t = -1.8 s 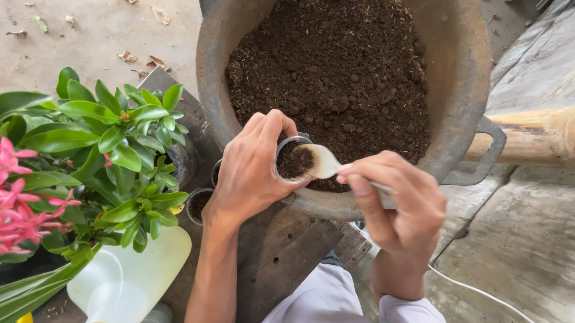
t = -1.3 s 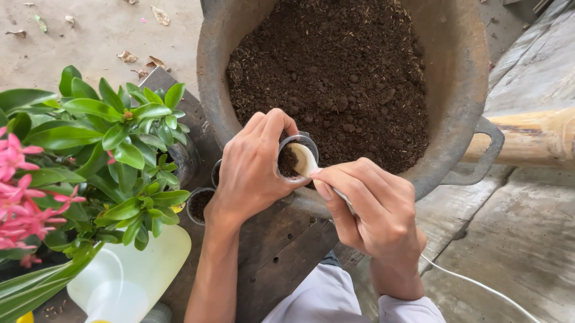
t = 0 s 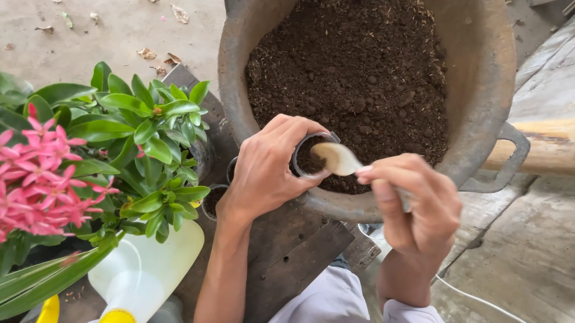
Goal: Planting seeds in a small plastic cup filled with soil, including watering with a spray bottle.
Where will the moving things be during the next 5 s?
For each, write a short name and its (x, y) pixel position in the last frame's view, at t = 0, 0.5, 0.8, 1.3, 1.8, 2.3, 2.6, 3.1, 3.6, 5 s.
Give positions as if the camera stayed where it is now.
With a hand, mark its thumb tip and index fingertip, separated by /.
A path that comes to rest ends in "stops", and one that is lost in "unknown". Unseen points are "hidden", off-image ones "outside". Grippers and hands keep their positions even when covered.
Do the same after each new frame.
small clear plastic cup: (314, 155) (310, 149) (304, 134) (306, 136) (306, 137) (297, 131) (298, 132) (300, 127) (312, 139) (319, 157)
metal spoon: (358, 167) (380, 144) (391, 148) (386, 165) (335, 171) (373, 165) (383, 162) (352, 167) (381, 164) (396, 164)
left hand: (325, 165)/(324, 136) (316, 164)/(327, 123) (329, 144)/(318, 108) (330, 146)/(319, 115) (329, 146)/(317, 115) (323, 139)/(301, 96) (327, 142)/(302, 98) (316, 142)/(301, 98) (332, 155)/(310, 117) (333, 172)/(321, 138)
right hand: (378, 178)/(365, 175) (388, 142)/(377, 142) (401, 144)/(388, 147) (391, 169)/(389, 165) (341, 177)/(337, 173) (379, 173)/(377, 168) (389, 169)/(386, 162) (352, 173)/(352, 171) (386, 169)/(383, 164) (403, 169)/(404, 162)

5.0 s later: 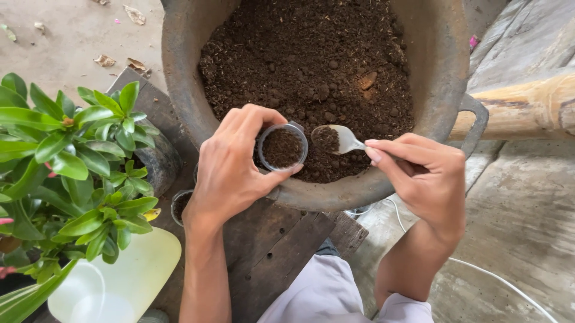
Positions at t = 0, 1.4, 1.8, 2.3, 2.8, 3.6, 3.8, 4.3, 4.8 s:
small clear plastic cup: (282, 148) (286, 153) (283, 153) (283, 152) (282, 151) (282, 153) (284, 154) (276, 154) (265, 142)
metal spoon: (361, 145) (324, 156) (320, 153) (318, 149) (323, 145) (346, 143) (370, 122) (328, 168) (349, 165)
left hand: (298, 161)/(280, 128) (279, 176)/(296, 122) (278, 174)/(296, 122) (278, 175)/(296, 121) (277, 175)/(297, 120) (281, 181)/(289, 123) (302, 173)/(287, 129) (294, 165)/(280, 136) (299, 152)/(269, 116)
right hand: (369, 150)/(369, 143) (334, 160)/(329, 153) (330, 157)/(324, 151) (329, 154)/(324, 147) (332, 149)/(329, 141) (354, 145)/(353, 134) (378, 124)/(378, 121) (332, 173)/(330, 169) (355, 167)/(350, 166)

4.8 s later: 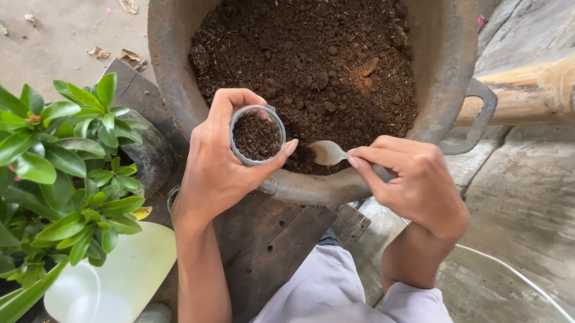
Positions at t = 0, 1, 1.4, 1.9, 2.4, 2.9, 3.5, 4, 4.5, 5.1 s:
small clear plastic cup: (257, 135) (266, 130) (267, 139) (270, 133) (271, 134) (274, 139) (274, 140) (267, 133) (269, 135) (272, 144)
metal spoon: (348, 156) (349, 138) (368, 136) (364, 135) (372, 129) (376, 130) (364, 137) (330, 138) (355, 137) (356, 143)
left hand: (294, 144)/(261, 106) (296, 146)/(262, 96) (287, 145)/(270, 114) (276, 158)/(270, 98) (278, 159)/(273, 107) (287, 152)/(274, 118) (290, 151)/(274, 116) (276, 151)/(269, 112) (275, 154)/(271, 113) (298, 160)/(270, 125)
right hand: (353, 159)/(348, 157) (351, 139)/(349, 141) (376, 136)/(372, 134) (370, 136)/(367, 134) (377, 132)/(375, 127) (382, 130)/(377, 131) (369, 138)/(366, 139) (334, 137)/(330, 139) (360, 137)/(358, 135) (365, 144)/(365, 140)

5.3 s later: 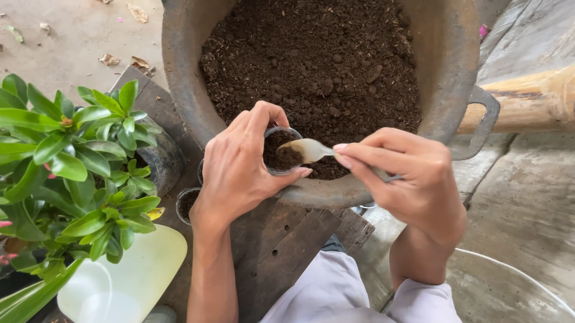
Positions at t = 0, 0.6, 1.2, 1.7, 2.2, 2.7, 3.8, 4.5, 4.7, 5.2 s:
small clear plastic cup: (282, 150) (284, 149) (283, 150) (275, 137) (273, 133) (277, 137) (275, 127) (270, 121) (246, 102) (279, 138)
metal spoon: (332, 153) (319, 154) (334, 143) (384, 131) (342, 142) (360, 135) (361, 170) (359, 156) (348, 144) (375, 140)
left hand: (315, 167)/(281, 132) (297, 162)/(293, 130) (293, 165)/(295, 129) (287, 154)/(273, 117) (294, 134)/(276, 94) (290, 149)/(274, 119) (281, 147)/(271, 106) (282, 139)/(263, 98) (270, 108)/(232, 80) (312, 143)/(269, 122)
right hand: (339, 156)/(339, 148) (339, 159)/(328, 152) (347, 148)/(344, 146) (395, 131)/(395, 132) (348, 141)/(345, 143) (368, 136)/(364, 136) (366, 174)/(366, 174) (366, 158)/(362, 157) (353, 146)/(351, 145) (386, 139)/(386, 140)

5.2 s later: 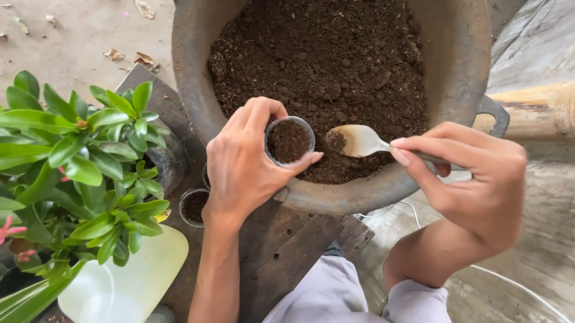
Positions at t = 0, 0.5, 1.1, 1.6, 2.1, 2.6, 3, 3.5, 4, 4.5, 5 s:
small clear plastic cup: (289, 141) (294, 146) (250, 107) (266, 119) (266, 116) (267, 115) (284, 141) (288, 145) (288, 145) (252, 106) (259, 107)
metal spoon: (387, 147) (339, 157) (355, 137) (344, 139) (354, 142) (361, 140) (376, 145) (326, 150) (337, 148) (346, 123) (336, 125)
left hand: (323, 147)/(280, 125) (320, 157)/(291, 128) (282, 103)/(242, 79) (291, 113)/(267, 93) (277, 134)/(257, 80) (278, 133)/(265, 89) (304, 147)/(283, 117) (307, 158)/(285, 125) (307, 158)/(286, 125) (272, 108)/(243, 75) (275, 109)/(251, 75)
right hand: (399, 146)/(398, 147) (348, 159)/(347, 159) (358, 139)/(357, 139) (346, 140)/(343, 140) (357, 143)/(356, 139) (366, 141)/(365, 141) (384, 143)/(386, 144) (332, 153)/(334, 151) (344, 148)/(346, 146) (348, 122)/(349, 124) (339, 127)/(340, 127)

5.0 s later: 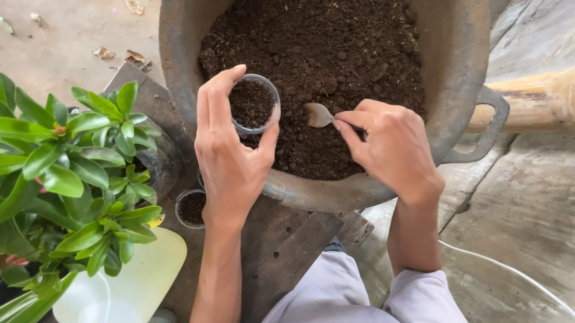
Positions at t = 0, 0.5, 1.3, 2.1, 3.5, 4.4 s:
small clear plastic cup: (252, 103) (252, 104) (251, 102) (254, 103) (285, 134) (290, 161)
metal spoon: (333, 119) (355, 117) (358, 136) (323, 144) (374, 131) (335, 148)
left hand: (269, 105)/(243, 70) (271, 105)/(241, 71) (269, 103)/(237, 70) (275, 102)/(243, 72) (287, 156)/(286, 111) (289, 190)/(310, 127)
right hand: (336, 121)/(337, 122) (361, 117)/(359, 118) (364, 142)/(358, 137) (325, 149)/(325, 144) (380, 132)/(381, 129) (348, 147)/(346, 144)

